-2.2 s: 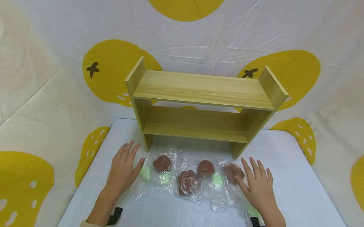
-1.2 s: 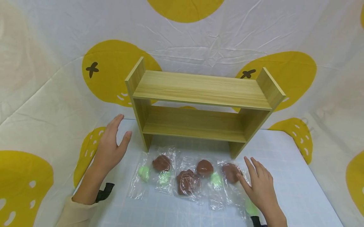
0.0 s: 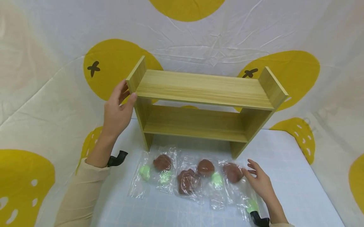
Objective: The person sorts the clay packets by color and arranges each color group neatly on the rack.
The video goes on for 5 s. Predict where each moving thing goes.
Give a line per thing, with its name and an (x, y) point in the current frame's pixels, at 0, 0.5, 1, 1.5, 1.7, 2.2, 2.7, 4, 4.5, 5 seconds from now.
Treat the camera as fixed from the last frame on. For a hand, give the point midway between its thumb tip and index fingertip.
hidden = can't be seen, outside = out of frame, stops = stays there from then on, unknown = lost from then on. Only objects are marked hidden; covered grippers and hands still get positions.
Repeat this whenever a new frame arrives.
brown clay packet: (233, 175) (233, 175) (231, 173) (230, 172) (230, 171) (229, 171) (229, 171) (216, 166) (201, 156) (181, 146)
right hand: (247, 166) (243, 168) (241, 167) (242, 168) (242, 169) (238, 171) (238, 169) (227, 164) (211, 153) (191, 143)

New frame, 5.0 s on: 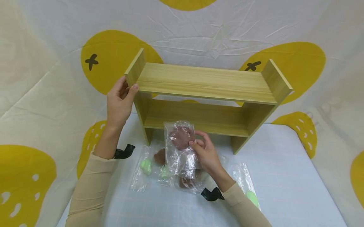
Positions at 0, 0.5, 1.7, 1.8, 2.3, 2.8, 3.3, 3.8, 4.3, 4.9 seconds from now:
brown clay packet: (181, 141) (166, 133) (164, 134) (163, 134) (162, 130) (161, 126) (161, 124) (163, 121) (164, 115) (164, 113)
right hand: (191, 138) (177, 131) (170, 143) (168, 144) (166, 137) (165, 138) (164, 145) (164, 141) (166, 136) (166, 136)

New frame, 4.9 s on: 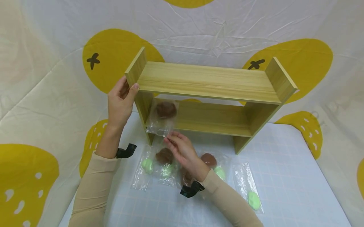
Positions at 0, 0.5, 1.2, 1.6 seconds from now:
right hand: (168, 135) (168, 134) (180, 141) (195, 144)

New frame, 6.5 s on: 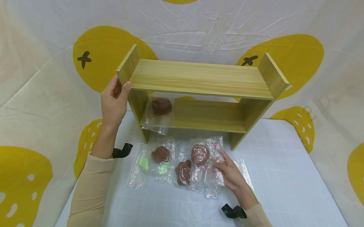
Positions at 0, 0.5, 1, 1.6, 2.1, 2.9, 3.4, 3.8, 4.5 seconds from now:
round brown clay packet: (202, 158) (202, 160) (199, 153) (186, 132) (177, 126) (182, 127) (181, 129) (182, 123) (182, 118)
right hand: (217, 156) (215, 156) (212, 148) (201, 131) (188, 123) (193, 135) (191, 141) (188, 138) (187, 144)

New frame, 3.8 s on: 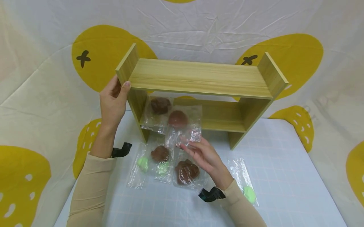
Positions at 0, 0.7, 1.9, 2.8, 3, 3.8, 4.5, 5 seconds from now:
round brown clay packet: (181, 123) (181, 118) (182, 112) stops
right hand: (188, 138) (186, 143) (183, 131) (186, 134) (188, 136) (199, 141) (202, 151) (204, 155)

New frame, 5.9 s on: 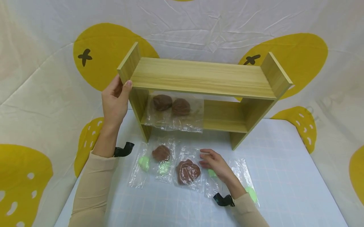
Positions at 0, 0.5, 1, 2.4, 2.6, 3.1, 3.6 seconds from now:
right hand: (201, 155) (201, 159) (205, 162) (197, 166) (194, 168) stops

